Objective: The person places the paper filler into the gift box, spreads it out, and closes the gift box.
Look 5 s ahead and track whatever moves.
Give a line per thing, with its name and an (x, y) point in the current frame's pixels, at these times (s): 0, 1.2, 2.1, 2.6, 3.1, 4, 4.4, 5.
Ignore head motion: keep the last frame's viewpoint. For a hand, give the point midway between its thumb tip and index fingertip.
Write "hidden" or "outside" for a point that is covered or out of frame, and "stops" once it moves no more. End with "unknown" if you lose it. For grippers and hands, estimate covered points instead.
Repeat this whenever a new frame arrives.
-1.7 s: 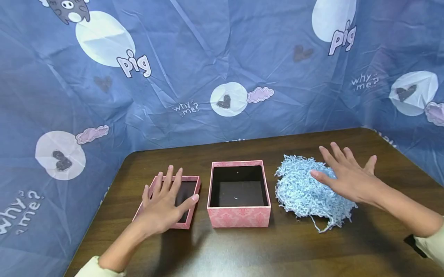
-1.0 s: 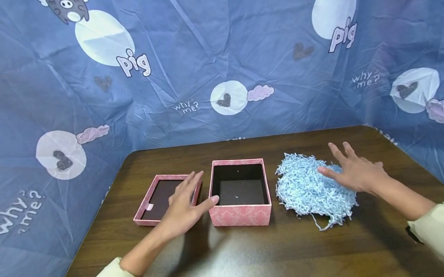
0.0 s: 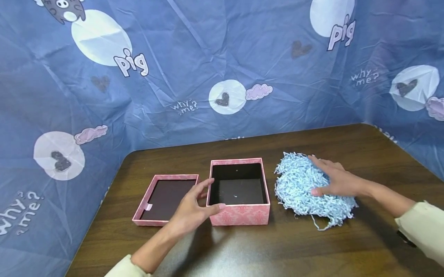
light blue shredded paper filler: (312, 189) (314, 190) (320, 173) (319, 163) (310, 156) (273, 161) (259, 164) (240, 176)
right hand: (303, 171) (307, 180) (316, 155) (315, 144) (307, 138) (270, 141) (252, 148) (230, 166)

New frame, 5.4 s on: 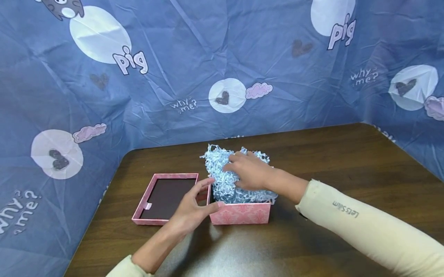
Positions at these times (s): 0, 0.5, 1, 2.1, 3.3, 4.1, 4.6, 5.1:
light blue shredded paper filler: (236, 178) (232, 182) (234, 183) (233, 186) (235, 187) stops
right hand: (226, 175) (224, 187) (223, 177) (216, 186) (232, 187) (225, 173) (238, 183) (226, 168)

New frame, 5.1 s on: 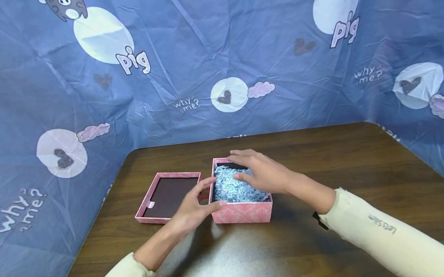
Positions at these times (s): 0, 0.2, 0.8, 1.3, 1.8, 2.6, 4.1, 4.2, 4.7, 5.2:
pink gift box lid with bow: (170, 197) (170, 197) (170, 197) (170, 197) (170, 197) (170, 197) (169, 198) (169, 198) (165, 196) (163, 191)
left hand: (219, 187) (218, 187) (187, 181) (166, 177) (148, 175) (144, 187) (150, 193) (149, 193) (145, 194) (142, 190)
right hand: (228, 167) (228, 166) (218, 166) (206, 173) (189, 184) (185, 210) (179, 219) (178, 219) (174, 219) (172, 215)

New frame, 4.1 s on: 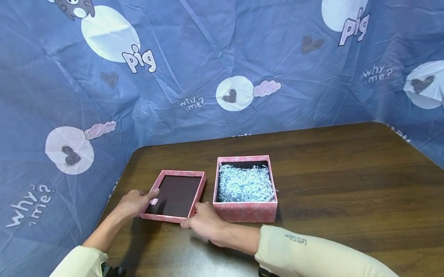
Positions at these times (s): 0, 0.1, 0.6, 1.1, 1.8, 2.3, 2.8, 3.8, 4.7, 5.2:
pink gift box lid with bow: (174, 196) (174, 196) (170, 195) (168, 189) (169, 174) (178, 166) (200, 158) (246, 155) (245, 147) (249, 154)
left hand: (155, 191) (154, 191) (150, 192) (148, 188) (146, 176) (156, 171) (176, 164) (221, 167) (211, 157) (208, 157)
right hand: (183, 217) (183, 218) (178, 217) (177, 213) (183, 200) (193, 190) (217, 180) (267, 172) (275, 157) (277, 153)

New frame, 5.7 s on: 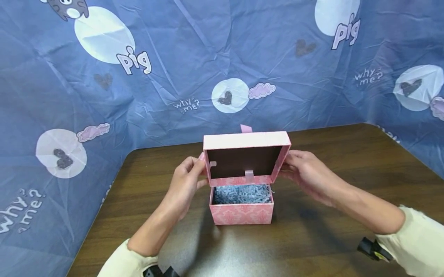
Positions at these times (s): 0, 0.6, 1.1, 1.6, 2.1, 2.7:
pink gift box lid with bow: (246, 156) (243, 160) (243, 167) (244, 168) (244, 171) (244, 177)
left hand: (205, 163) (203, 161) (205, 161) (207, 165) (208, 169) (210, 175)
right hand: (269, 153) (272, 158) (268, 163) (267, 163) (269, 166) (268, 172)

